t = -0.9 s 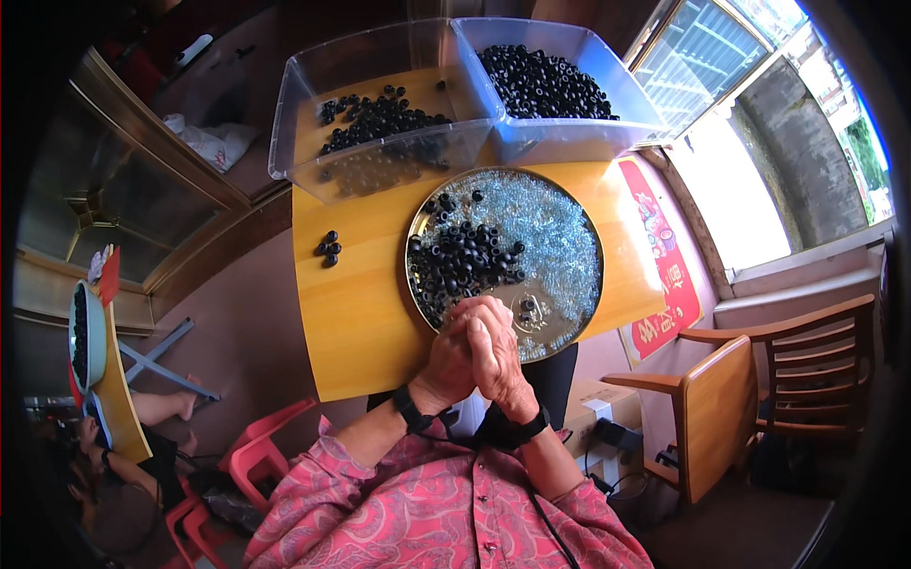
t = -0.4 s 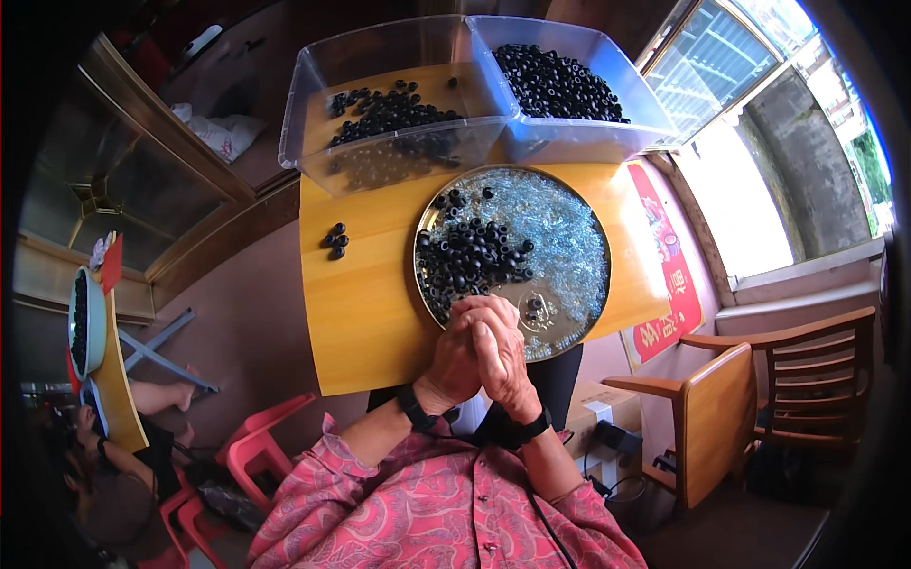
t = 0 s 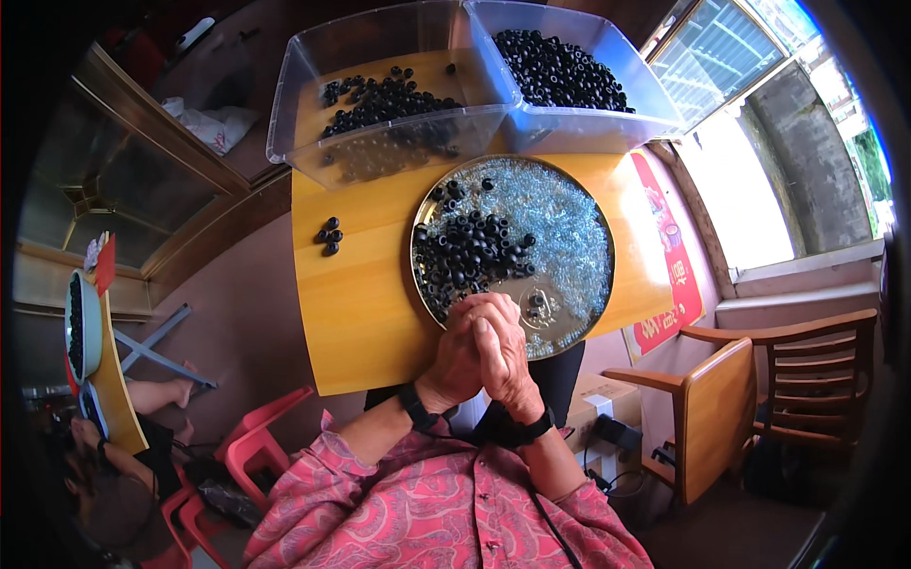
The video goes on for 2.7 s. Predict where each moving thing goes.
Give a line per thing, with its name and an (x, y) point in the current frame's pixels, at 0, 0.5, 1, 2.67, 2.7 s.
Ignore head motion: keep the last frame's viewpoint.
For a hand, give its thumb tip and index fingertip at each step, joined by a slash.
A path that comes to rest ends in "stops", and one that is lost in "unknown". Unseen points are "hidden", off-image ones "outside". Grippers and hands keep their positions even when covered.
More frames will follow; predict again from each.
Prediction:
left hand: (510, 334)/(509, 320) (508, 333)/(506, 314) (498, 329)/(500, 302) (477, 308)/(480, 305) (477, 306)/(479, 305)
right hand: (479, 325)/(464, 323) (473, 318)/(461, 314) (521, 319)/(521, 305) (484, 321)/(490, 313) (484, 319)/(490, 312)

